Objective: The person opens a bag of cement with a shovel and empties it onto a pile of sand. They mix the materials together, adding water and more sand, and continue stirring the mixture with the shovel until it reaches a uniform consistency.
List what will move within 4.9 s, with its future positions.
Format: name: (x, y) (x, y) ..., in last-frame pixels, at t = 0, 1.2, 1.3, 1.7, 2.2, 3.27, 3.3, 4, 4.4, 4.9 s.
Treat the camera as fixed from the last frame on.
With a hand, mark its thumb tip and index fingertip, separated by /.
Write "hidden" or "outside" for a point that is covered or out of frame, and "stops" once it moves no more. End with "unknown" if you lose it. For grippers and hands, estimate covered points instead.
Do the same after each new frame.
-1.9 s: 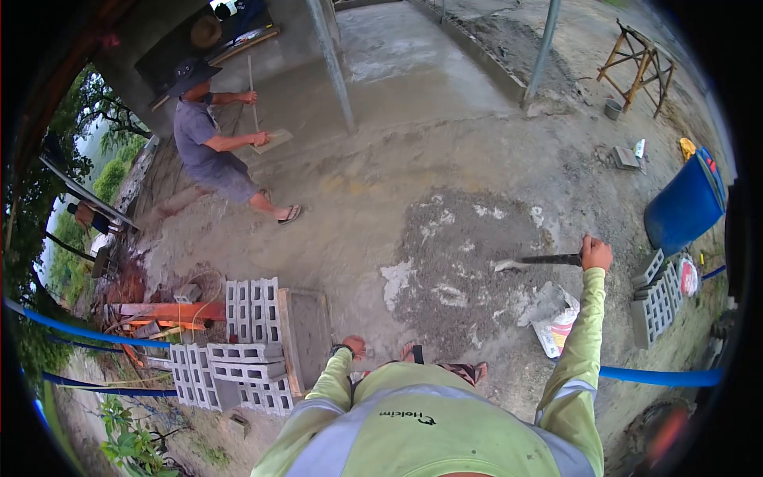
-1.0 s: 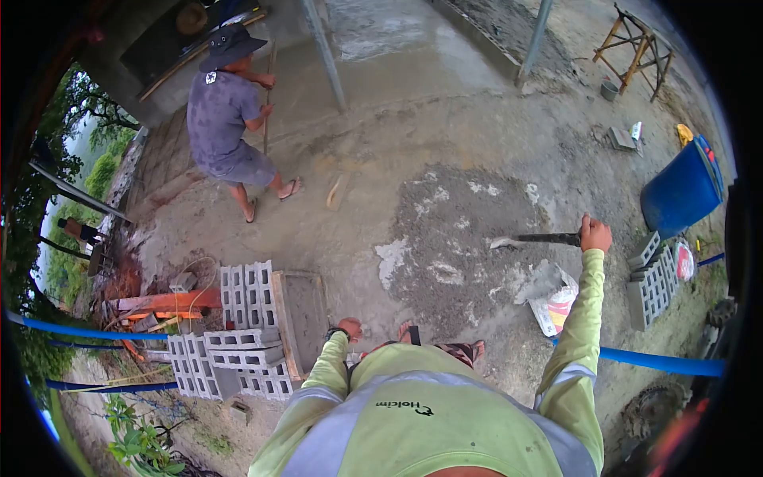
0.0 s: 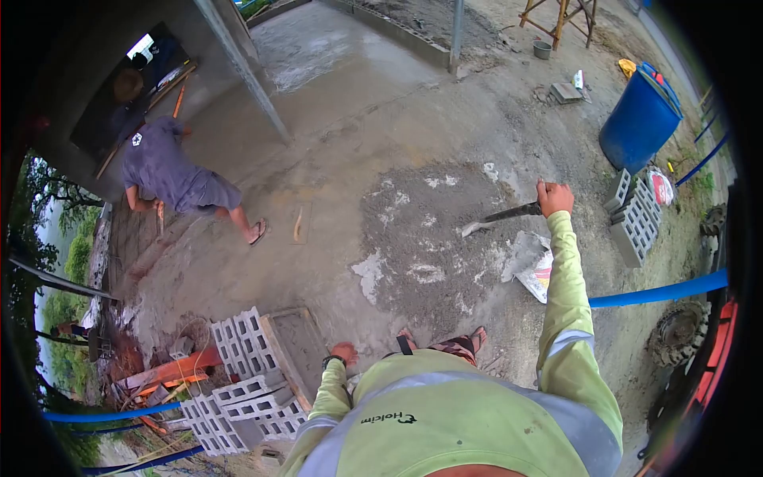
shovel with black D-handle: (505, 215) (499, 216) (500, 216) (498, 217) (502, 216) (501, 215) (502, 215) (501, 216) (497, 217) (478, 247)
right hand: (540, 182)/(545, 196) (540, 180)/(544, 196) (540, 179)/(544, 195) (540, 180)/(546, 195) (539, 182)/(545, 194) (539, 179)/(544, 194) (539, 179)/(544, 194) (539, 180)/(544, 194) (538, 181)/(543, 196) (508, 267)/(531, 273)

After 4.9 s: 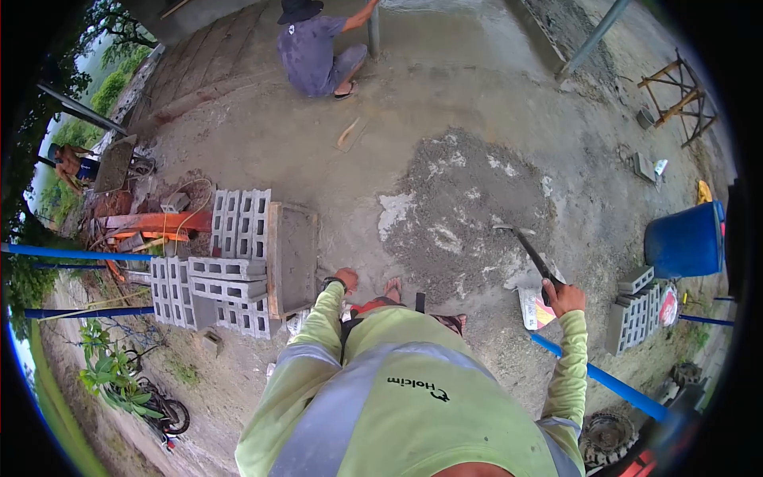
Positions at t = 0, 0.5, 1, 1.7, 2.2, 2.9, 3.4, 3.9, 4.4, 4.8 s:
shovel with black D-handle: (528, 248) (554, 263) (417, 226) (343, 148) (375, 117) (521, 219) (564, 367) (543, 360) (550, 352) (555, 342)
wooden hand float: (348, 134) (348, 134) (348, 134) (348, 134) (386, 96) (398, 85) stops
left hand: (356, 276)/(357, 274) (394, 260)/(394, 257) (420, 223)/(425, 230) (356, 164)/(358, 169) (386, 135)/(386, 141) (475, 239)/(474, 242) (343, 277)/(340, 282) (394, 255)/(396, 251) (318, 279)/(319, 284) (376, 276)/(378, 272)
right hand: (545, 283)/(556, 299) (632, 285)/(613, 295) (521, 248)/(499, 262) (361, 162)/(363, 157) (374, 132)/(379, 128) (546, 280)/(558, 298) (569, 388)/(574, 393) (565, 362)/(569, 367) (592, 348)/(594, 355) (602, 330)/(605, 338)

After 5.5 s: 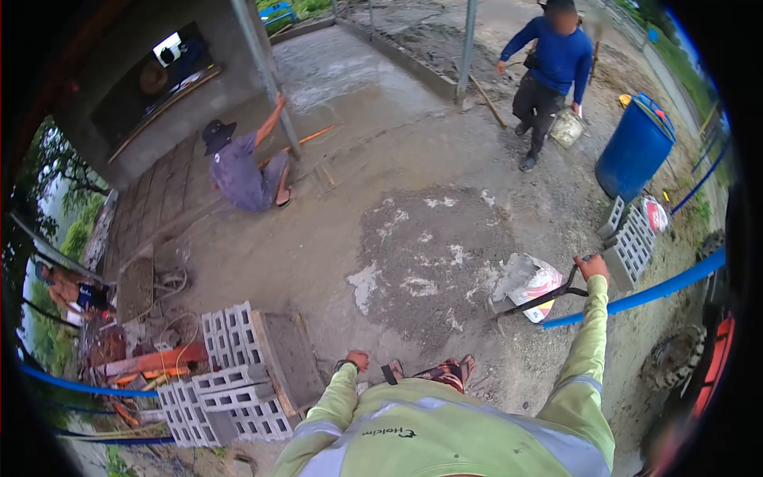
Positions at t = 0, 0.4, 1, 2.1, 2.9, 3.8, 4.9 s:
left hand: (367, 356)/(369, 355) (370, 359)/(372, 358) (369, 369)/(370, 369) (367, 365)/(369, 370) (367, 365)/(370, 371) (368, 367)/(369, 370) (370, 364)/(373, 363)
right hand: (576, 258)/(590, 261) (576, 262)/(593, 263) (582, 261)/(594, 262) (584, 259)/(593, 253) (585, 259)/(596, 262) (583, 267)/(599, 269) (575, 270)/(587, 279)

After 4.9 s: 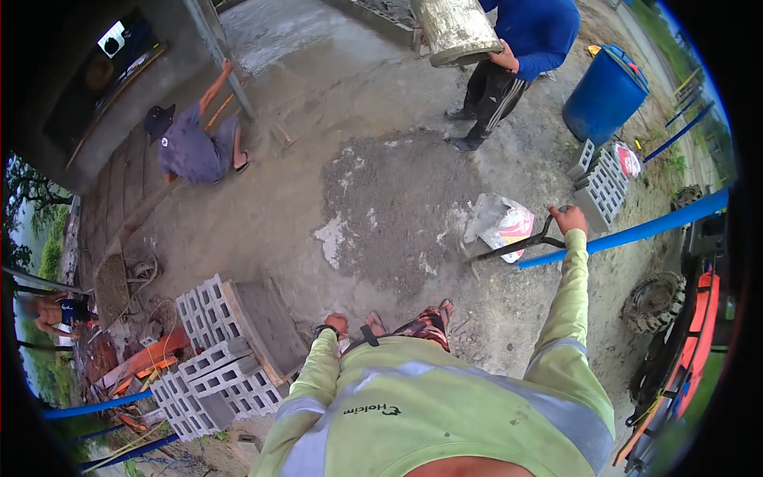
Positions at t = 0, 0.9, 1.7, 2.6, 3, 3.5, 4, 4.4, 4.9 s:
shovel with black D-handle: (510, 248) (466, 216) (513, 198) (481, 181) (446, 182) (432, 207) (452, 251) (420, 254) (273, 307)
left hand: (346, 320)/(349, 318) (439, 211)/(441, 215) (511, 199)/(499, 199) (483, 181)/(475, 183) (441, 179)/(433, 183) (427, 206)/(417, 212) (452, 247)/(443, 247) (416, 254)/(419, 258) (270, 306)/(268, 309)
right hand: (550, 208)/(563, 217) (533, 226)/(539, 236) (583, 242)/(579, 250) (557, 217)/(554, 226) (519, 203)/(519, 213) (520, 229)/(518, 239) (540, 291)/(535, 303) (493, 246)/(500, 259) (266, 298)/(268, 303)

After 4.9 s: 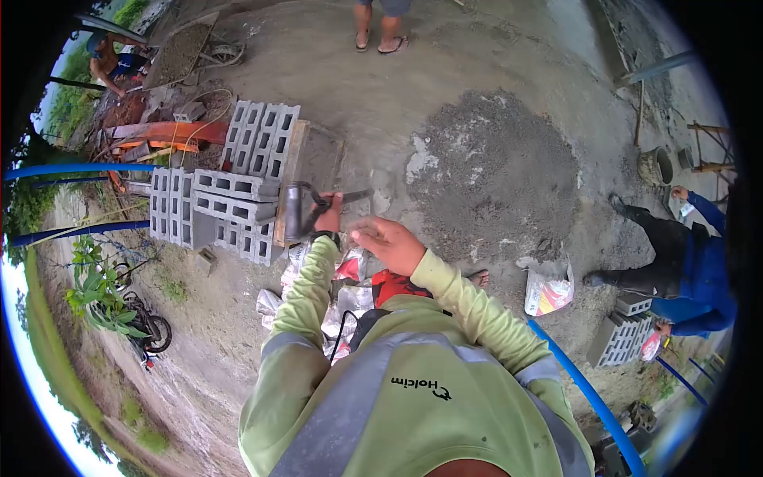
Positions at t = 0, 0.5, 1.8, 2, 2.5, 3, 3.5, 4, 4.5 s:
shovel with black D-handle: (343, 199) (297, 193) (357, 191) (360, 187) (354, 190) (372, 208) (399, 214) (399, 227) (408, 231)
left hand: (341, 197)/(336, 196) (262, 180)/(261, 181) (363, 184)/(352, 176) (361, 183)/(350, 172) (318, 168)/(303, 157) (353, 170)/(333, 162) (391, 173)/(370, 165) (396, 186)/(374, 179) (407, 192)/(387, 179)
right hand: (367, 228)/(360, 226) (505, 301)/(507, 306) (506, 277)/(509, 276) (513, 279)/(515, 278) (545, 311)/(548, 309) outside (642, 469)/(639, 474) stops

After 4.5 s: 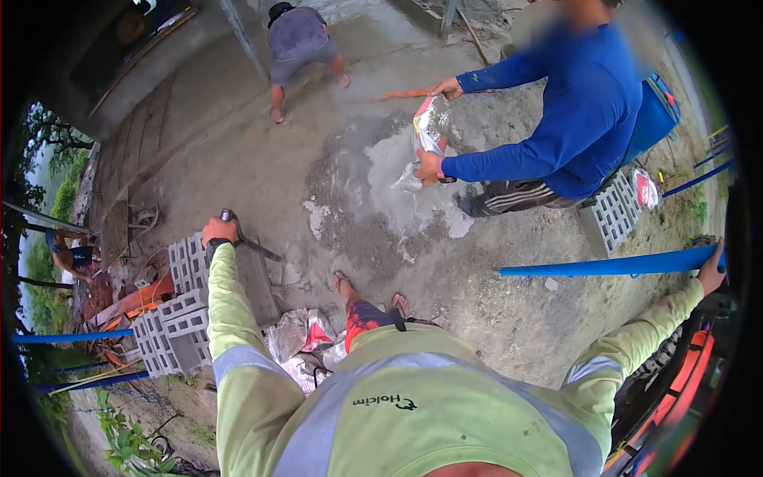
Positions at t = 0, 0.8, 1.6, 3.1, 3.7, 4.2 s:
shovel with black D-handle: (256, 247) (276, 232) (412, 259) (467, 210) (451, 205) (426, 234)
left hand: (232, 221)/(222, 222) (252, 233)/(260, 233) (419, 253)/(416, 256) (466, 197)/(464, 199) (456, 195)/(453, 197) (432, 230)/(427, 226)
right hand: (720, 243)/(722, 254) (281, 259)/(277, 242) (471, 383)/(453, 396) (512, 294)/(509, 297) (500, 293)/(499, 298) (420, 365)/(414, 369)

